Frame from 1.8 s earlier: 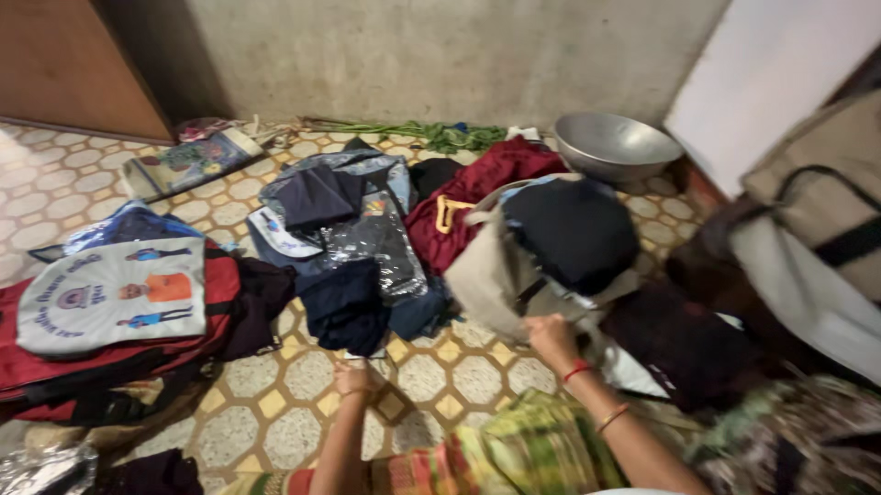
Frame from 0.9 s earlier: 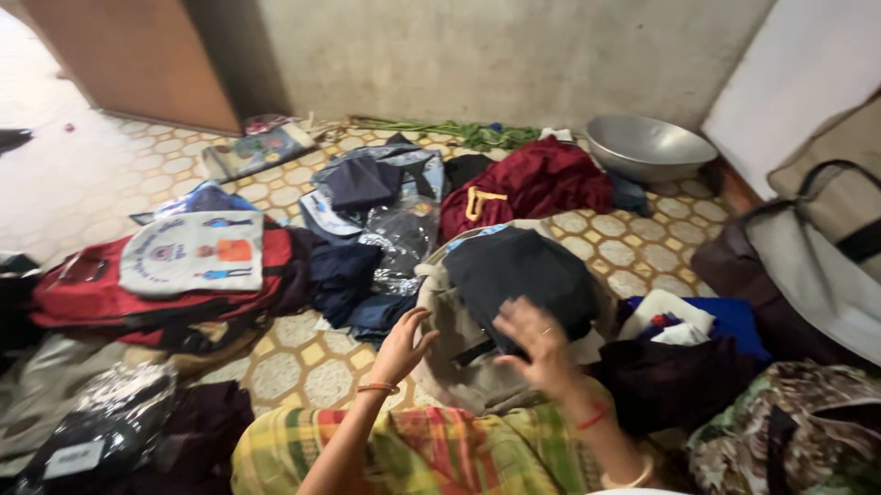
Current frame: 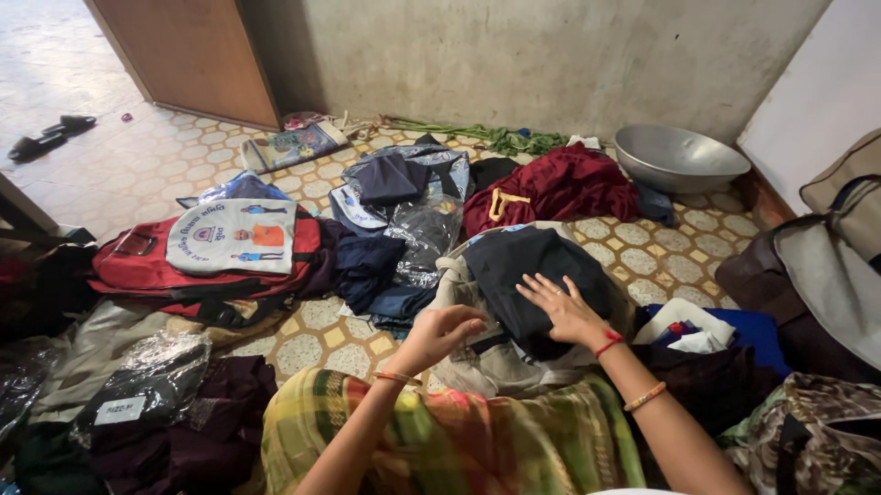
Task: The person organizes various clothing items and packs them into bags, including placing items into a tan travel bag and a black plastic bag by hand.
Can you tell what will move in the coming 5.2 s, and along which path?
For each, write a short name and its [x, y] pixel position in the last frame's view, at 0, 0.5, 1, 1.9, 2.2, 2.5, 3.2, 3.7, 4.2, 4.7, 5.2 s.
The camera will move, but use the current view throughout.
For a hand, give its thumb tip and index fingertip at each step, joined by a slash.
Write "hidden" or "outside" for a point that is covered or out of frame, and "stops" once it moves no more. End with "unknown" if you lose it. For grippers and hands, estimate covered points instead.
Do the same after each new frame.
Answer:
folded black trousers: [540, 282] [535, 257] [534, 276] [712, 296] [740, 326] [779, 357] [653, 283] [400, 194] [322, 423] [338, 387] [338, 387]
folded blue jeans: [494, 229] [494, 229] [494, 229] [540, 271] [540, 268] [535, 236] [338, 414] [349, 415] hidden hidden hidden
left hand: [481, 324]/[484, 320] [438, 299]/[452, 302] [396, 286]/[427, 281] [542, 323]/[534, 306] [553, 303]/[550, 279] [527, 246]/[515, 246] [274, 446]/[294, 441] [236, 415]/[250, 405] [263, 442]/[253, 417] [251, 437]/[184, 413] [361, 373]/[349, 345]
right hand: [557, 329]/[520, 287] [548, 279]/[555, 282] [543, 326]/[535, 289] [774, 278]/[737, 265] [835, 317]/[786, 297] [857, 343]/[813, 321] [701, 258]/[669, 245] [412, 283]/[387, 243] [402, 400]/[355, 410] [496, 344]/[489, 312] [527, 325]/[546, 273]

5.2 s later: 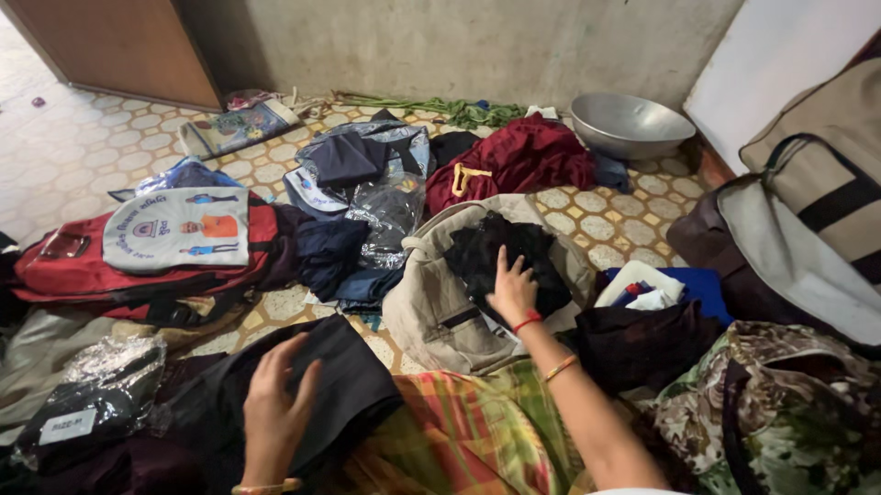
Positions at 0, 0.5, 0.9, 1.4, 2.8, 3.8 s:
bundle of black and grey clothes: [505, 264] [552, 253] [562, 265] [548, 242] [654, 268] [510, 268]
left hand: [317, 361]/[302, 334] [475, 291]/[481, 292] [491, 275]/[485, 289] [530, 269]/[511, 269] [482, 282]/[484, 274] [451, 233]/[452, 222]
right hand: [488, 297]/[504, 244] [598, 265]/[592, 262] [600, 275]/[609, 260] [531, 307]/[564, 265] [667, 307]/[650, 298] [522, 292]/[520, 290]

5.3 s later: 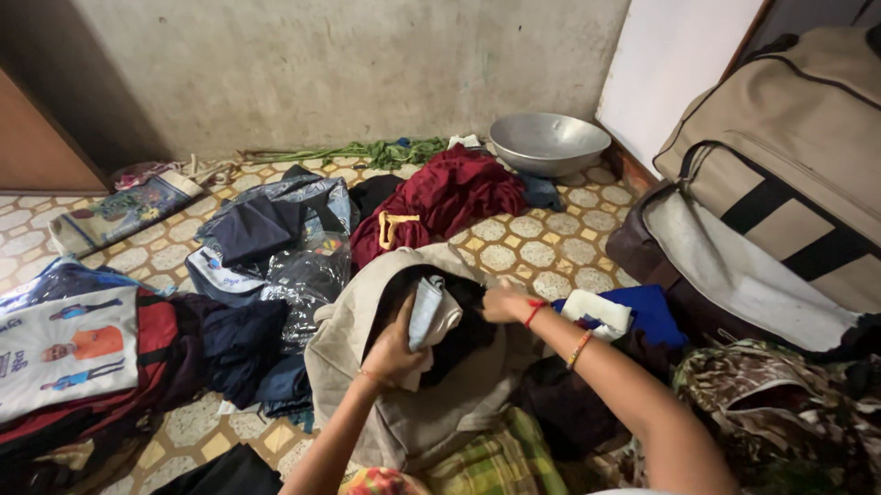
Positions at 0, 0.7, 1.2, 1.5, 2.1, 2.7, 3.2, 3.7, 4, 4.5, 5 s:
tan quilted travel bag: [420, 357] [417, 373] [426, 356] [429, 354] [412, 348] [414, 350] [420, 357] [390, 375] stops
folded black trousers: [227, 474] [227, 474] [227, 474] [227, 474] [227, 474] [227, 474] [227, 474] outside outside outside [390, 475]
bundle of black and grey clothes: [438, 323] [437, 318] [448, 300] [440, 305] [454, 296] [465, 288] [460, 303] [460, 303] [460, 303] [460, 303] hidden
left hand: [424, 351]/[411, 290] [451, 352]/[447, 300] [469, 327]/[472, 299] [453, 321]/[417, 297] [460, 307]/[438, 289] [461, 323]/[459, 311] [434, 324]/[440, 315] outside outside outside/[150, 481] [461, 401]/[469, 321]
right hand: [486, 313]/[494, 316] [480, 334]/[475, 328] [439, 367]/[455, 358] [448, 269]/[443, 235] [435, 264]/[416, 258] [457, 326]/[461, 324] [437, 350]/[445, 348] [281, 490]/[276, 484] outside [334, 432]/[329, 397] [456, 377]/[472, 311]

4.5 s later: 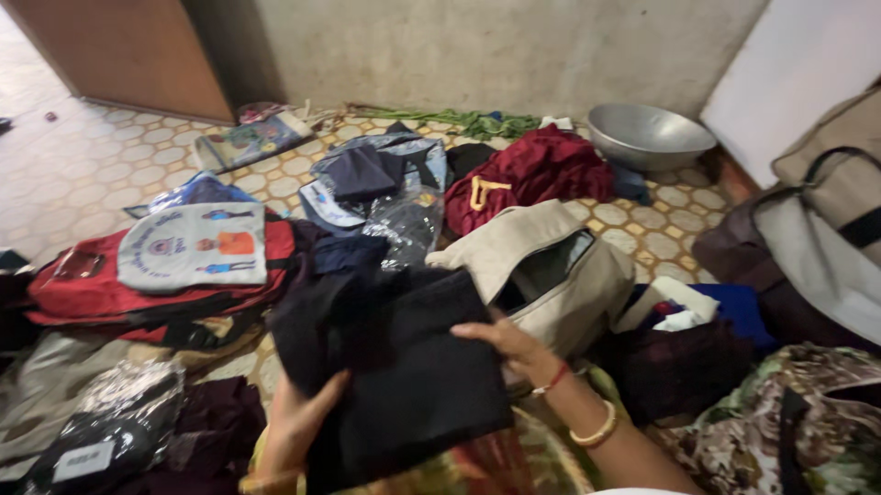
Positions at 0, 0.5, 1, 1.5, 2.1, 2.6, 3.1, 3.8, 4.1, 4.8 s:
tan quilted travel bag: [540, 282] [540, 282] [540, 282] [540, 282] [540, 272] [530, 290] [540, 297] [553, 293] stops
folded black trousers: [396, 368] [594, 325] [674, 239] [539, 294] [516, 280] [546, 270] [572, 260] [572, 260] [572, 260] hidden
folded blue jeans: hidden hidden [579, 219] [465, 301] [492, 315] [516, 327] hidden hidden hidden hidden
left hand: [345, 374]/[321, 336] [587, 325]/[607, 262] [507, 291]/[507, 279] [472, 283]/[471, 263] [471, 277]/[487, 250] [518, 311]/[498, 274] [510, 326]/[501, 292] [510, 322]/[507, 321] [513, 263]/[507, 238] [489, 310]/[508, 286]
right hand: [460, 335]/[450, 312] [564, 318]/[590, 263] [625, 243]/[640, 221] [528, 277]/[521, 270] [492, 243]/[494, 236] [525, 253]/[530, 250] [533, 355]/[535, 346] [534, 332]/[529, 321] [499, 297]/[499, 279] [450, 349]/[452, 335]

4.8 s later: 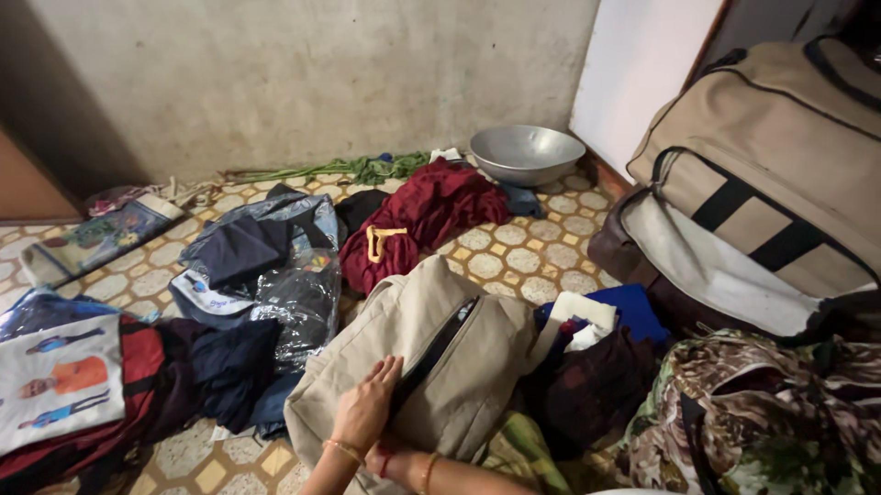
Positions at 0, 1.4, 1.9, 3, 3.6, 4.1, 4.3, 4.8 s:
tan quilted travel bag: [420, 374] [428, 348] [428, 347] [399, 363] [399, 352] [389, 325] [390, 334] [382, 355]
left hand: [382, 388]/[398, 355] [418, 334]/[422, 311] [349, 347]/[356, 335] [270, 402]/[290, 401] [294, 431]/[335, 439] [305, 410]/[348, 407] [303, 410]/[346, 408] [298, 396]/[295, 383]
right hand: [343, 452]/[344, 432] [412, 357]/[432, 360] [414, 278]/[434, 293] [358, 399]/[376, 388] [360, 327]/[384, 328] [372, 265]/[393, 274] [371, 279]/[390, 290] [442, 284]/[446, 271]

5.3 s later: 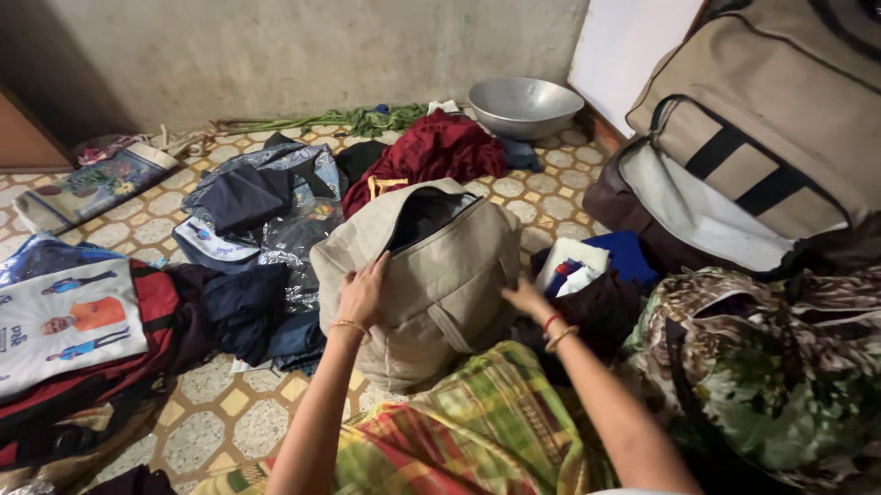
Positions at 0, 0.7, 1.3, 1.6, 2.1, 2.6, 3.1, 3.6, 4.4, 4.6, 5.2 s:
left hand: [382, 277]/[385, 252] [373, 261]/[359, 270] [405, 218]/[408, 206] [417, 276]/[418, 260] [383, 299]/[383, 285] [347, 318]/[332, 315] [345, 322]/[343, 327] [341, 321]/[346, 328] [333, 323]/[338, 328] [329, 323]/[334, 332] [328, 321]/[336, 335]
right hand: [495, 286]/[512, 272] [567, 250]/[552, 249] [531, 280]/[538, 242] [534, 255]/[533, 236] [446, 236]/[454, 218] [448, 238]/[457, 219] [447, 239]/[456, 220] [449, 240]/[458, 223] [449, 239]/[459, 222] [451, 240]/[461, 222] [478, 221]/[481, 217]

